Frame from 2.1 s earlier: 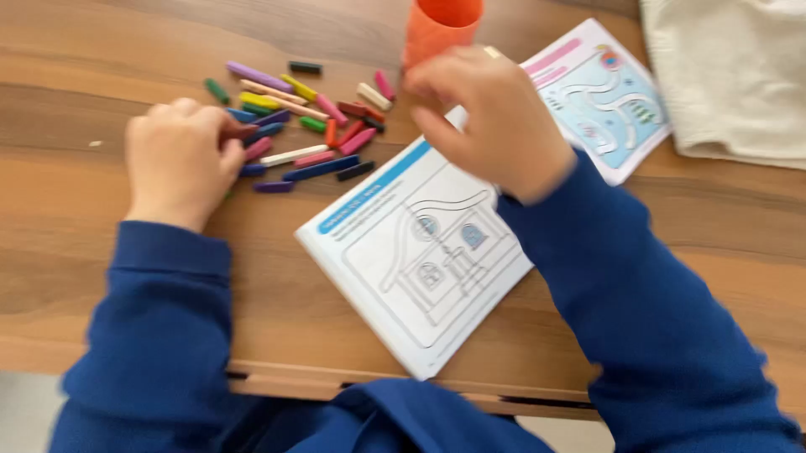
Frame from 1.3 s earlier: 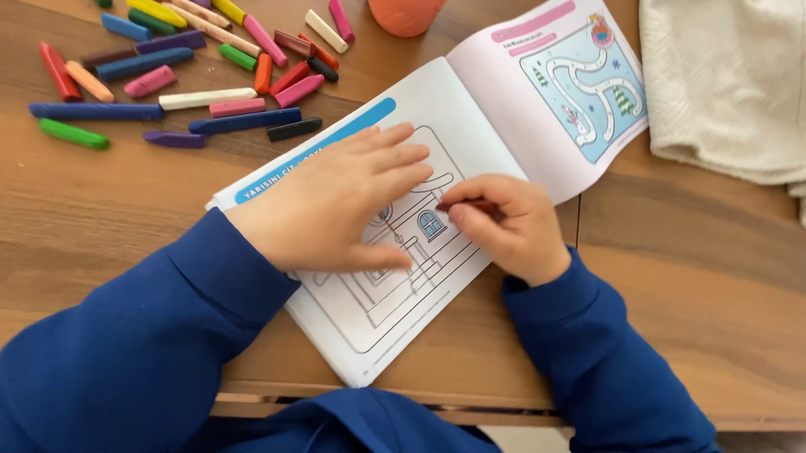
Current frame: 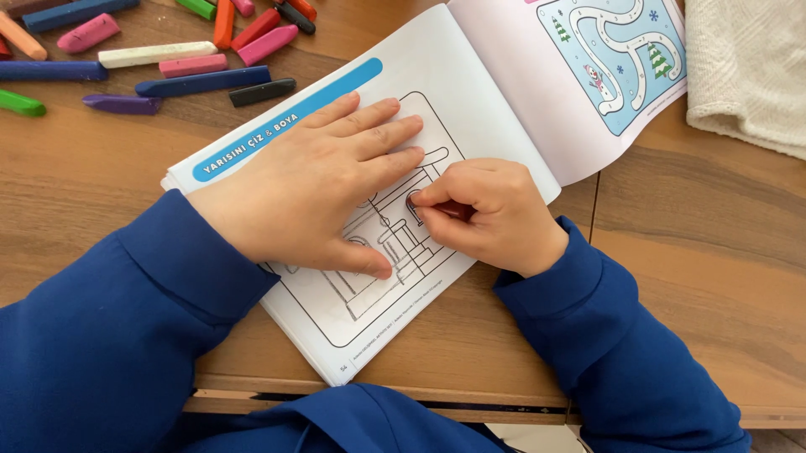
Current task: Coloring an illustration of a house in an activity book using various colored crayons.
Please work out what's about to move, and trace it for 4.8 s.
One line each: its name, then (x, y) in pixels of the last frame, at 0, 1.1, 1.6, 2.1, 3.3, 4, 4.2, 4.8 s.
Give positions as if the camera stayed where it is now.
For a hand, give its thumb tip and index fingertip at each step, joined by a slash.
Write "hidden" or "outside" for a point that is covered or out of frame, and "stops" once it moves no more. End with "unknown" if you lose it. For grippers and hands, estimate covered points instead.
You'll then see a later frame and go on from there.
reddish-brown crayon: (451, 209) (446, 207) (447, 208) (457, 219) (449, 210) (457, 192) stops
right hand: (425, 211)/(423, 209) (422, 210)/(415, 203) (427, 216)/(419, 212) (433, 225)/(425, 222) (421, 209)/(415, 205) (440, 196)/(424, 193) (433, 198)/(420, 194) (443, 196)/(427, 195)

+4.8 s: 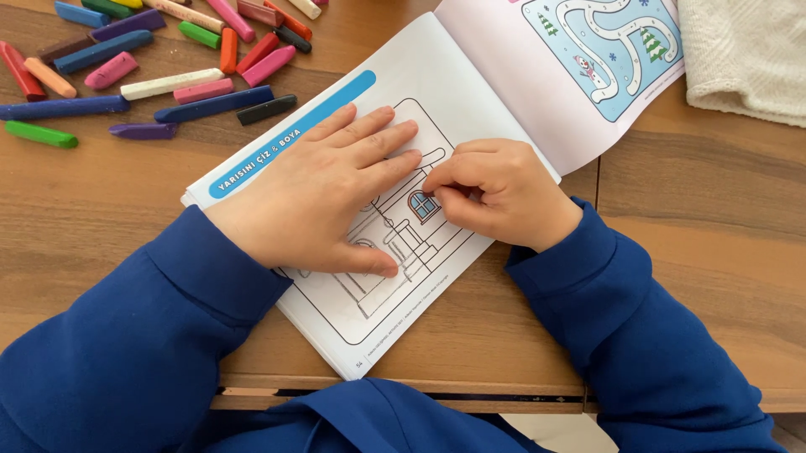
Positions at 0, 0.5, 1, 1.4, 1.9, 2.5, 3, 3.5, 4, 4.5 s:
reddish-brown crayon: (458, 191) (464, 194) (466, 197) (473, 190) (461, 226) (456, 235) (457, 235) (468, 227) (458, 193) (457, 200)
right hand: (445, 192)/(429, 193) (452, 197)/(438, 197) (452, 198)/(438, 198) (467, 195)/(446, 194) (445, 229)/(444, 222) (437, 234)/(441, 234) (437, 233)/(441, 233) (447, 222)/(449, 219) (444, 198)/(429, 193) (447, 201)/(430, 202)

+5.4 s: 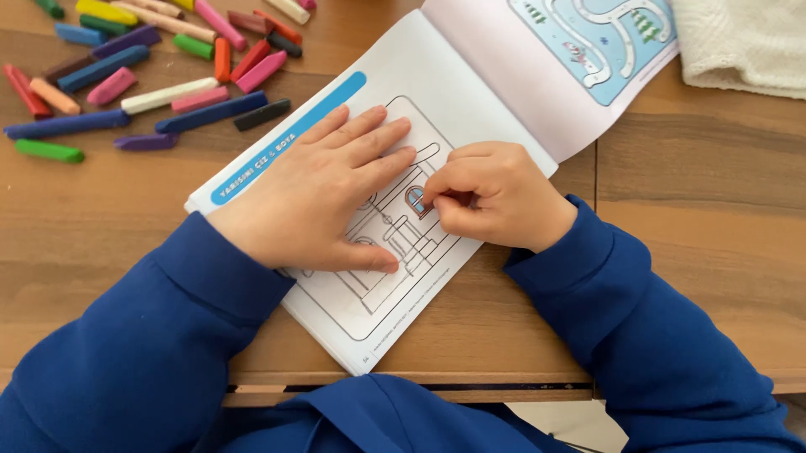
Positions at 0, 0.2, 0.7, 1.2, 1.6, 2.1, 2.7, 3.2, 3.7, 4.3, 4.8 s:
reddish-brown crayon: (456, 198) (454, 197) (444, 201) (445, 204) (446, 200) (441, 203) (437, 134) stops
black crayon: (262, 115) (262, 115) (262, 115) (262, 115) (262, 115) (262, 115) (297, 117) (293, 76) (455, 187) (446, 206) (453, 203)
left hand: (395, 269)/(412, 150) (395, 269)/(414, 150) (396, 271)/(413, 147) (396, 271)/(410, 149) (397, 270)/(411, 150) (395, 271)/(412, 149) (293, 94)/(290, 91) (296, 75)/(288, 65) (421, 210)/(424, 174) (414, 282)/(428, 169) (413, 278)/(425, 162)
right hand: (442, 200)/(425, 200) (444, 199)/(430, 202) (433, 204)/(418, 200) (429, 205)/(422, 204) (429, 200)/(423, 199) (426, 203)/(418, 205) (449, 149)/(434, 119) (454, 166)/(457, 123) (457, 202)/(448, 185) (443, 212)/(437, 204) (449, 206)/(440, 196)

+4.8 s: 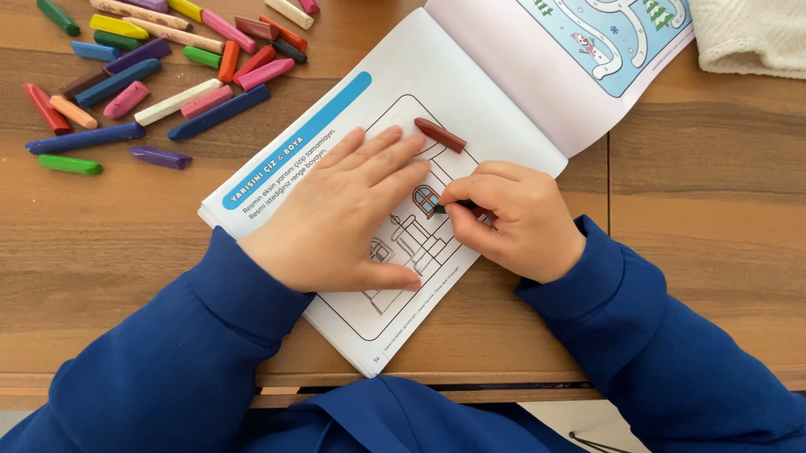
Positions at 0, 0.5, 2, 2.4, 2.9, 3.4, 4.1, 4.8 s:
black crayon: (458, 206) (461, 206) (450, 215) (457, 207) (466, 197) (468, 192) (467, 199) (432, 117)
left hand: (418, 282)/(430, 163) (359, 280)/(369, 141) (393, 288)/(412, 155) (393, 289)/(411, 157) (393, 286)/(412, 157) (393, 289)/(410, 157) (393, 289)/(411, 157) (318, 275)/(365, 175)
right hand: (455, 209)/(446, 199) (452, 205)/(446, 199) (443, 214)/(434, 207) (452, 208)/(442, 200) (459, 196)/(450, 191) (466, 190)/(452, 187) (459, 199)/(448, 194) (445, 123)/(448, 131)

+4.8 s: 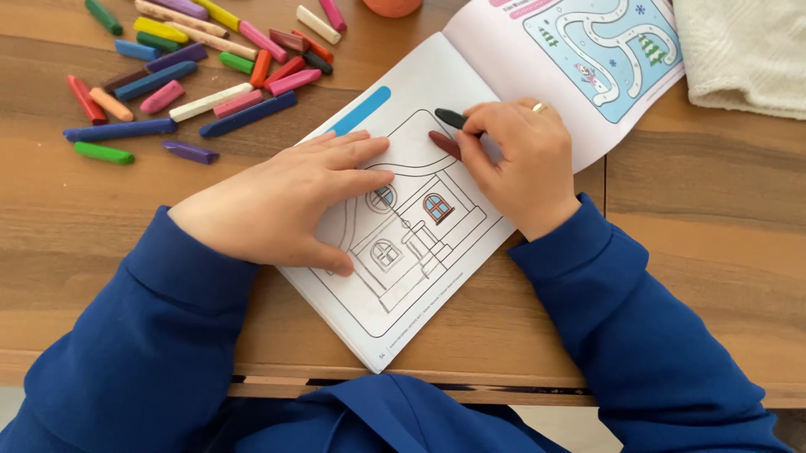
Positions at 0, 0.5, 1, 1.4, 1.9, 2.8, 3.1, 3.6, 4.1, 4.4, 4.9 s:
reddish-brown crayon: (445, 143) (451, 149) (416, 236) (400, 251) (395, 264) (396, 255) (397, 248) (396, 253) (406, 238) (414, 239) (422, 244)
right hand: (465, 129)/(468, 137) (452, 154)/(453, 138) (406, 240)/(394, 232) (399, 250)/(376, 253) (402, 259)/(387, 265) (396, 252)/(381, 258) (388, 245)/(374, 245) (386, 250)/(372, 253) (399, 234)/(386, 236) (405, 237)/(395, 242) (410, 244)/(401, 245)

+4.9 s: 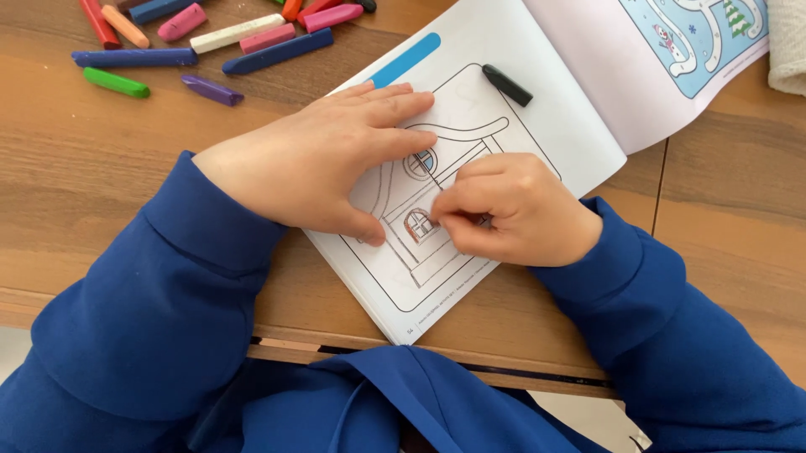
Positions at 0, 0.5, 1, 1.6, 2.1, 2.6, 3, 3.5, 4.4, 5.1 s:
reddish-brown crayon: (462, 219) (463, 225) (447, 239) (460, 225) (450, 237) (451, 227) (451, 220) (453, 216) (444, 216) (449, 229)
right hand: (448, 217)/(440, 218) (449, 221)/(442, 222) (433, 234)/(423, 236) (446, 224)/(439, 225) (438, 233)/(426, 236) (437, 227)/(424, 232) (436, 220)/(425, 219) (437, 215)/(432, 216) (427, 215)/(416, 216) (439, 230)/(424, 232)

